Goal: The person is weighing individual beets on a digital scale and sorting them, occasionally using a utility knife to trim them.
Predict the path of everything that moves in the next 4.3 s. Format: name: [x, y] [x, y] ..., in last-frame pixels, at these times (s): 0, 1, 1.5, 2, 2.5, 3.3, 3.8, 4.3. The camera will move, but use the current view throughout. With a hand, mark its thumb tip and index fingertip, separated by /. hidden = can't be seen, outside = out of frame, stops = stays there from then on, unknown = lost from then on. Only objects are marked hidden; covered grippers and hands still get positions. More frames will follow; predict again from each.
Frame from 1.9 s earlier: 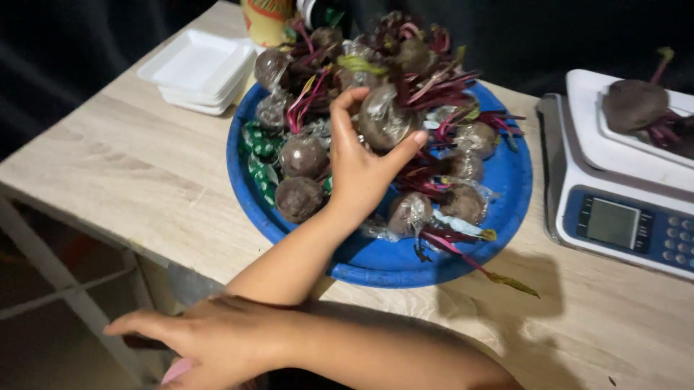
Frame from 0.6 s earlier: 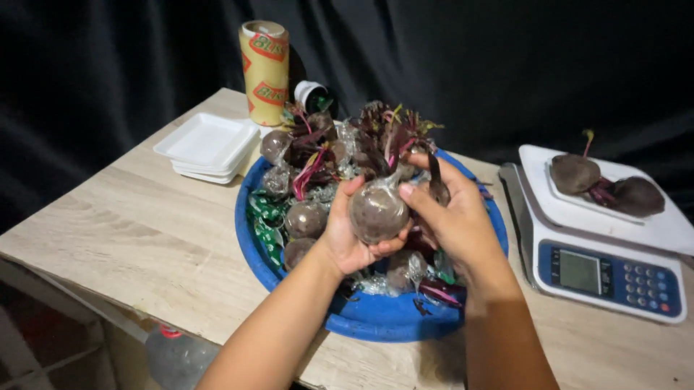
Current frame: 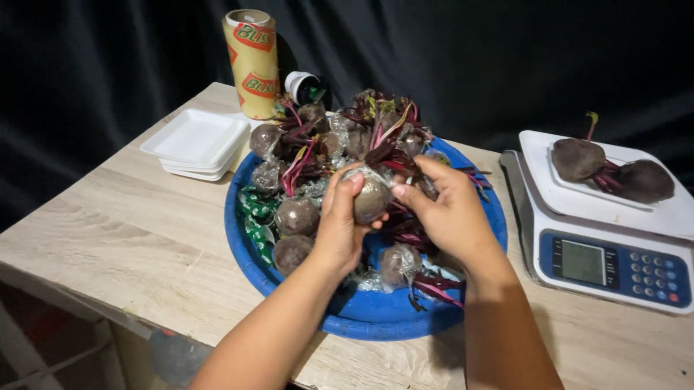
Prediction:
plastic-wrapped beet with stems: [368, 195] [364, 170] [367, 173] [368, 178] [354, 171] [369, 182] [366, 175] [360, 173]
green utility knife: [426, 186] [423, 189] [423, 183] [422, 176] [403, 172] [407, 185] [398, 191] [384, 206]
left hand: [357, 174]/[362, 168] [388, 190]/[352, 146] [388, 191]/[359, 149] [372, 189]/[358, 155] [357, 173]/[340, 159] [366, 192]/[358, 156] [358, 174]/[349, 156] [344, 164]/[352, 161]
right hand: [393, 186]/[391, 169] [417, 192]/[417, 166] [412, 182]/[403, 151] [419, 177]/[398, 154] [425, 186]/[395, 163] [411, 189]/[399, 168] [405, 204]/[400, 182] [393, 221]/[386, 203]

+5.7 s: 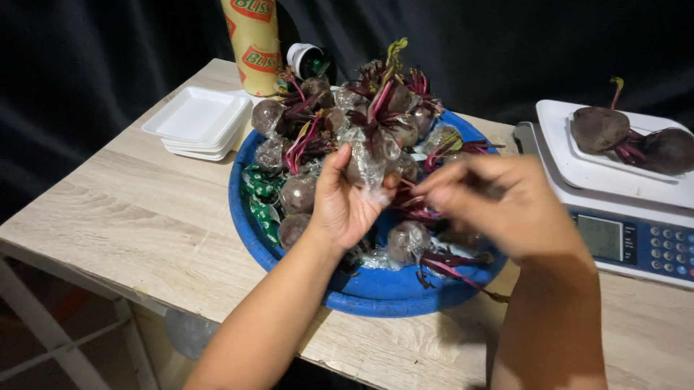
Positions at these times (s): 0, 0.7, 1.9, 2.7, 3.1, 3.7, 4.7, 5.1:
plastic-wrapped beet with stems: [369, 155] [387, 175] [372, 170] [388, 163] [380, 157] [395, 166] [400, 181] [399, 188]
green utility knife: [479, 186] [480, 150] [510, 159] [479, 158] [447, 172] [509, 145] [465, 163] [474, 157]
left hand: [345, 137]/[377, 142] [358, 155]/[414, 168] [346, 141]/[399, 178] [364, 145]/[398, 151] [349, 138]/[387, 148] [405, 191]/[382, 149] [392, 186]/[383, 174] [377, 169]/[408, 191]
right hand: [428, 189]/[425, 189] [449, 144]/[453, 154] [486, 164]/[492, 159] [443, 156]/[443, 124] [418, 171]/[409, 164] [463, 143]/[467, 124] [414, 167]/[420, 148] [438, 152]/[439, 147]

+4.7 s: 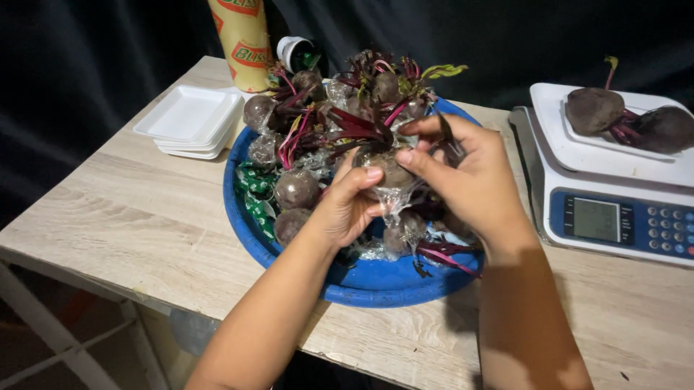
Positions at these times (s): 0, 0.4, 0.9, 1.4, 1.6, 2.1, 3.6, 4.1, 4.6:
plastic-wrapped beet with stems: [388, 169] [388, 177] [388, 179] [386, 171] [380, 157] [396, 167] [392, 173] [392, 176] [396, 180]
green utility knife: [451, 147] [460, 141] [452, 146] [493, 128] [519, 125] [283, 324] [258, 329] [435, 344] [427, 212]
left hand: [381, 175]/[372, 164] [365, 158]/[397, 179] [361, 156]/[398, 179] [352, 153]/[390, 165] [365, 144]/[362, 130] [420, 187]/[400, 142] [421, 190]/[397, 145] [417, 196]/[393, 152] [384, 157]/[393, 149]
right hand: [401, 154]/[406, 135] [424, 138]/[425, 133] [402, 156]/[404, 144] [450, 123]/[475, 96] [475, 111]/[506, 84] [210, 349]/[166, 309] outside/[193, 314] [408, 331]/[421, 292] [444, 190]/[429, 176]

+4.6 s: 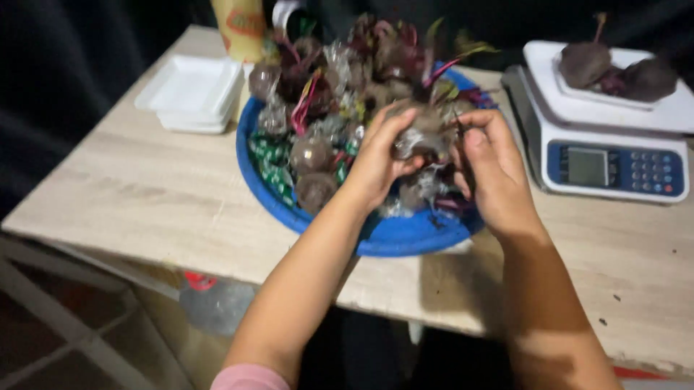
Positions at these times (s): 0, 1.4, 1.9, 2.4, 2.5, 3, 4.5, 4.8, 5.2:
plastic-wrapped beet with stems: [421, 130] [393, 112] [397, 114] [395, 121] [399, 122] [401, 125] [405, 128] [403, 126] [399, 128]
green utility knife: [460, 152] [493, 167] [435, 177] [431, 179] [434, 179] [448, 177] [442, 184] stops
left hand: [413, 106]/[414, 102] [418, 126]/[369, 82] [380, 99]/[383, 103] [375, 97]/[388, 118] [382, 96]/[390, 112] [425, 131]/[397, 98] [421, 130]/[403, 98] [414, 123]/[400, 100] [381, 100]/[407, 118]
right hand: [479, 127]/[459, 119] [516, 159]/[515, 140] [451, 152]/[441, 134] [440, 151]/[428, 139] [444, 149]/[432, 139] [467, 136]/[453, 130] [449, 143]/[437, 142] stops

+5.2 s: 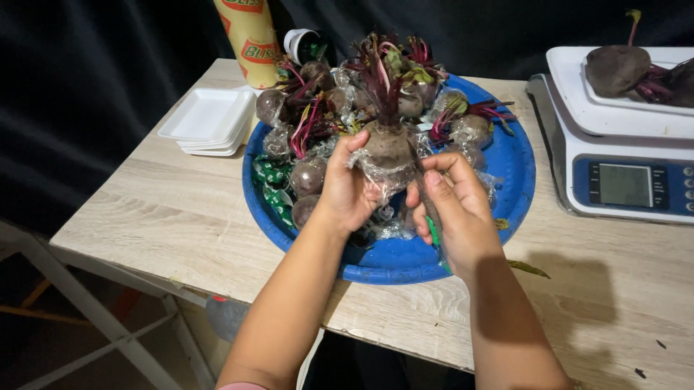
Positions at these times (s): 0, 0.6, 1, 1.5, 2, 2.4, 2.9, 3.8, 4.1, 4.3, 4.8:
plastic-wrapped beet with stems: [387, 152] [391, 148] [391, 149] [392, 151] [394, 151] [384, 149] [381, 147] [390, 151] [392, 151] [388, 155] [373, 140]
green utility knife: [427, 212] [434, 208] [436, 204] [436, 205] [434, 189] [425, 173] [427, 170] [445, 179] [450, 180] [446, 181] [462, 184]
left hand: [364, 124]/[397, 140] [396, 152]/[379, 120] [396, 153]/[385, 122] [399, 160]/[391, 126] [398, 155]/[390, 123] [405, 161]/[375, 118] [408, 162]/[371, 118] [413, 165]/[388, 121] [419, 167]/[386, 121] [416, 171]/[393, 128] [393, 144]/[367, 116]

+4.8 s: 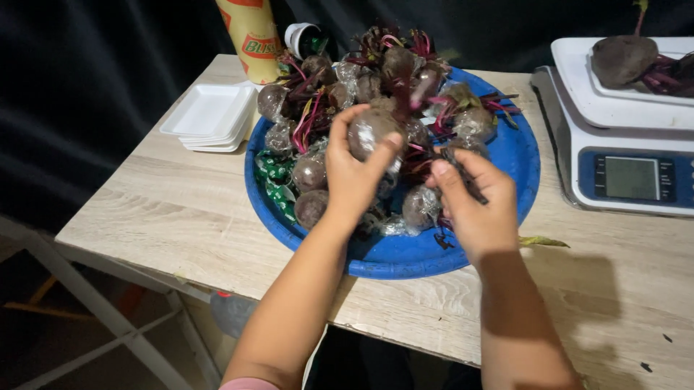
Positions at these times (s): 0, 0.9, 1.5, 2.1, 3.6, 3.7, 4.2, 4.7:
plastic-wrapped beet with stems: [375, 134] [375, 134] [396, 150] [402, 154] [391, 157] stops
green utility knife: [466, 179] [434, 214] [442, 204] [452, 203] [446, 182] stops
left hand: [396, 138]/[370, 110] [351, 110]/[361, 118] [399, 137]/[398, 130] [412, 148]/[400, 134] [382, 132]/[389, 136] [385, 136]/[388, 134] [396, 144]/[394, 132] [391, 135]/[388, 130]
right hand: [440, 163]/[434, 151] [422, 179]/[421, 160] [438, 168]/[439, 165] [463, 154]/[456, 154] [425, 170]/[436, 165] stops

